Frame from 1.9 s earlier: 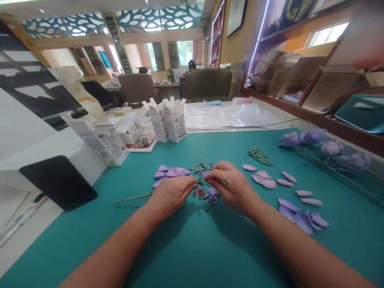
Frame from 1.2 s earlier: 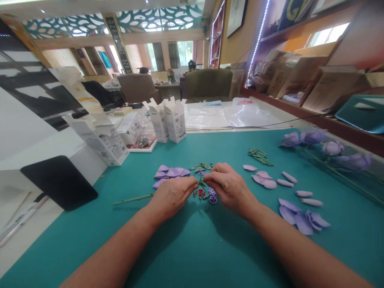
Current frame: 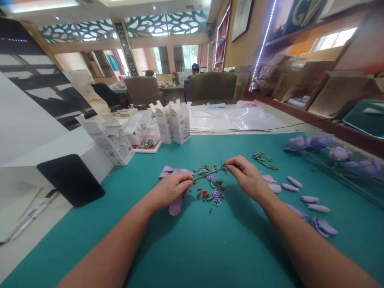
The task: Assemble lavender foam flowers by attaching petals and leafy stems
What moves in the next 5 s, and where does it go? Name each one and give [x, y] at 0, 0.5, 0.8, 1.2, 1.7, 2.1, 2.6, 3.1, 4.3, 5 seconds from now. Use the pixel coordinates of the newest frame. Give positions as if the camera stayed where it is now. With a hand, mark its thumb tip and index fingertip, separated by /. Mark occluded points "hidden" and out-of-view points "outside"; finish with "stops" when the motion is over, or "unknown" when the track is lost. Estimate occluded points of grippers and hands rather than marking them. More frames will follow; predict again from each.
long green flower stem: [197, 178] [195, 174] [191, 167] [190, 169] [194, 174] [194, 173] [195, 174] [197, 175] [199, 181] [202, 179]
narrow green plastic leaf: [217, 186] [217, 186] [217, 186] [213, 184] [210, 182] [211, 174] [205, 178] [203, 179] [205, 181] [206, 181]
left hand: [193, 182]/[194, 190] [193, 179]/[197, 180] [191, 175]/[193, 172] [192, 177]/[192, 174] [194, 181]/[196, 172] [194, 176]/[197, 179] [194, 178]/[197, 181] [196, 179]/[197, 187] [199, 183]/[201, 183] [198, 183]/[201, 183]
right hand: [228, 165]/[225, 169] [234, 159]/[230, 159] [230, 163]/[226, 165] [212, 181]/[213, 180] [213, 184]/[213, 186] [213, 177]/[210, 176] [207, 179]/[203, 176] [205, 181]/[202, 181] [204, 180]/[208, 184] [204, 180]/[209, 187]

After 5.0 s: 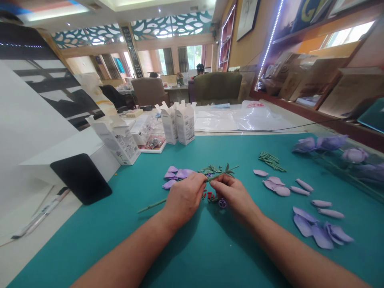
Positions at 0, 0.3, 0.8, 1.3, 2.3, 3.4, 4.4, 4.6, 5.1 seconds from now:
long green flower stem: [208, 180] [208, 180] [200, 176] [198, 172] [201, 175] [203, 177] [196, 169] stops
left hand: [204, 184]/[207, 184] [204, 184]/[206, 185] [200, 180]/[202, 179] [198, 175]/[199, 176] [200, 178]/[203, 177] [201, 180]/[204, 180] [195, 172]/[196, 174] stops
right hand: [210, 181]/[215, 188] [210, 181]/[214, 188] [211, 180]/[207, 180] [209, 181]/[210, 187] [209, 181]/[210, 191] [210, 181]/[212, 192] [229, 179]/[218, 167] [231, 177]/[222, 170] [232, 178]/[229, 179]

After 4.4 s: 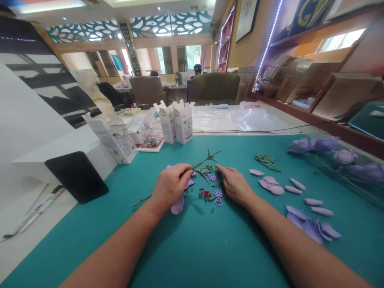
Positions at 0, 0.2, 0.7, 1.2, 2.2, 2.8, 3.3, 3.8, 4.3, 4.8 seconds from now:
long green flower stem: [194, 168] [194, 168] [195, 169] [196, 172] [194, 173] [196, 174] [198, 173] stops
narrow green plastic leaf: [205, 178] [205, 178] [205, 180] [206, 182] [203, 182] [194, 172] [195, 161] [198, 162] stops
narrow green plastic leaf: [220, 172] [220, 172] [220, 172] [226, 176] [224, 166] [211, 180] [209, 183] stops
left hand: [192, 171]/[194, 173] [192, 171]/[194, 173] [193, 173]/[195, 174] [194, 175]/[197, 175] [195, 176]/[195, 178] [197, 177]/[197, 176] [197, 174]/[195, 185] [198, 178]/[197, 188] [196, 177]/[195, 186] [196, 178]/[197, 184]
right hand: [226, 178]/[215, 167] [227, 176]/[219, 169] [229, 177]/[225, 178] [232, 180]/[224, 174] [223, 170]/[226, 172] [212, 179]/[217, 181] [211, 180]/[214, 183] [207, 183]/[204, 180] [205, 185]/[199, 181] [206, 181]/[208, 196]

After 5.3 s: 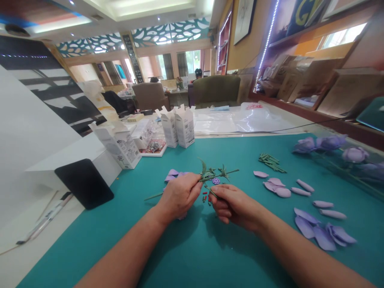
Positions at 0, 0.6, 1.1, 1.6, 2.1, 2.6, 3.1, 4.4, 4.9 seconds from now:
long green flower stem: [202, 181] [203, 182] [205, 184] [203, 181] [203, 179] [200, 178] [198, 175] [189, 166] [190, 166]
narrow green plastic leaf: [203, 166] [205, 167] [207, 167] [204, 165] [203, 165] [209, 158] [201, 151] [187, 143] [188, 144]
narrow green plastic leaf: [212, 192] [214, 193] [214, 192] [215, 187] [213, 188] [222, 178] [219, 166] [202, 151] [203, 153]
left hand: [200, 183]/[201, 188] [202, 184]/[201, 191] [203, 185]/[204, 191] [201, 183]/[203, 186] [201, 181]/[202, 187] [200, 183]/[205, 184] [198, 181]/[205, 180] [190, 170]/[194, 168] [191, 170]/[195, 169]
right hand: [208, 188]/[214, 201] [209, 187]/[215, 201] [212, 185]/[217, 200] [212, 180]/[212, 194] [209, 181]/[211, 195] [220, 171]/[218, 185] [219, 173]/[216, 180] [220, 191]/[216, 194] [221, 211]/[219, 218]

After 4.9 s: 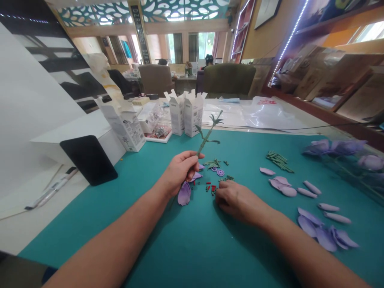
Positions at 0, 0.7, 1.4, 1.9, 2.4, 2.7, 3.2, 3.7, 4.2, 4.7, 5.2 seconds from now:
long green flower stem: [199, 154] [209, 163] [214, 170] [217, 172] [217, 171] [218, 171] [219, 173] [221, 174] [221, 175] [220, 173] [220, 171]
narrow green plastic leaf: [199, 130] [209, 140] [214, 147] [218, 149] [219, 148] [220, 148] [221, 150] [223, 151] [223, 151] [222, 149] [221, 148]
narrow green plastic leaf: [215, 142] [229, 152] [234, 161] [234, 163] hidden hidden hidden hidden hidden hidden [238, 163]
tiny green plastic piece: [217, 192] [216, 175] [226, 170] [227, 169] [231, 165] [229, 167] [227, 169] [226, 171] [226, 171] [226, 168] hidden
left hand: [200, 158]/[204, 157] [210, 166]/[216, 165] [215, 174]/[218, 165] [217, 176]/[220, 167] [216, 175]/[220, 166] [216, 176]/[220, 166] [217, 177]/[221, 167] [219, 179]/[223, 168] [219, 179]/[224, 169] [219, 177]/[222, 167] [219, 176]/[223, 164]
right hand: [224, 202]/[221, 208] [222, 179]/[214, 178] [228, 172]/[224, 171] [228, 172]/[225, 173] [233, 168]/[231, 171] [230, 170]/[229, 173] [230, 170]/[228, 174] [230, 171]/[228, 175] [230, 171]/[228, 176] [227, 169]/[225, 173] [228, 167]/[226, 170]

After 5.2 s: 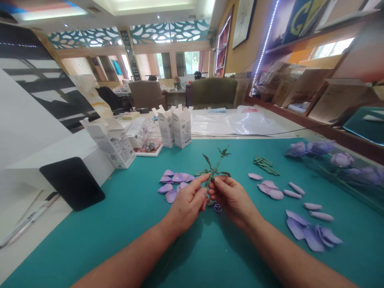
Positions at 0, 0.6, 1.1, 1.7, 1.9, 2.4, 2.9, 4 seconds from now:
long green flower stem: [208, 183] [197, 174] [194, 173] [196, 174] [196, 174] [198, 174] [199, 177] [202, 182]
narrow green plastic leaf: [207, 160] [194, 152] [191, 150] [195, 152] [196, 152] [200, 155] [202, 159] [205, 166]
narrow green plastic leaf: [224, 174] [211, 163] [209, 162] [212, 163] [213, 164] [214, 166] [216, 172] hidden
tiny green plastic piece: hidden hidden hidden hidden [211, 186] [207, 184] stops
left hand: [207, 188]/[211, 176] [196, 179]/[198, 167] [194, 177]/[196, 166] [198, 178]/[199, 168] [197, 179]/[199, 168] [195, 182]/[200, 169] [196, 184]/[202, 173] [198, 187]/[205, 179]
right hand: [214, 179]/[213, 181] [221, 171]/[221, 176] [219, 183]/[214, 184] [214, 190]/[213, 194] [214, 188]/[214, 190] [211, 187]/[206, 186] [209, 183]/[207, 183] [209, 182]/[209, 183]

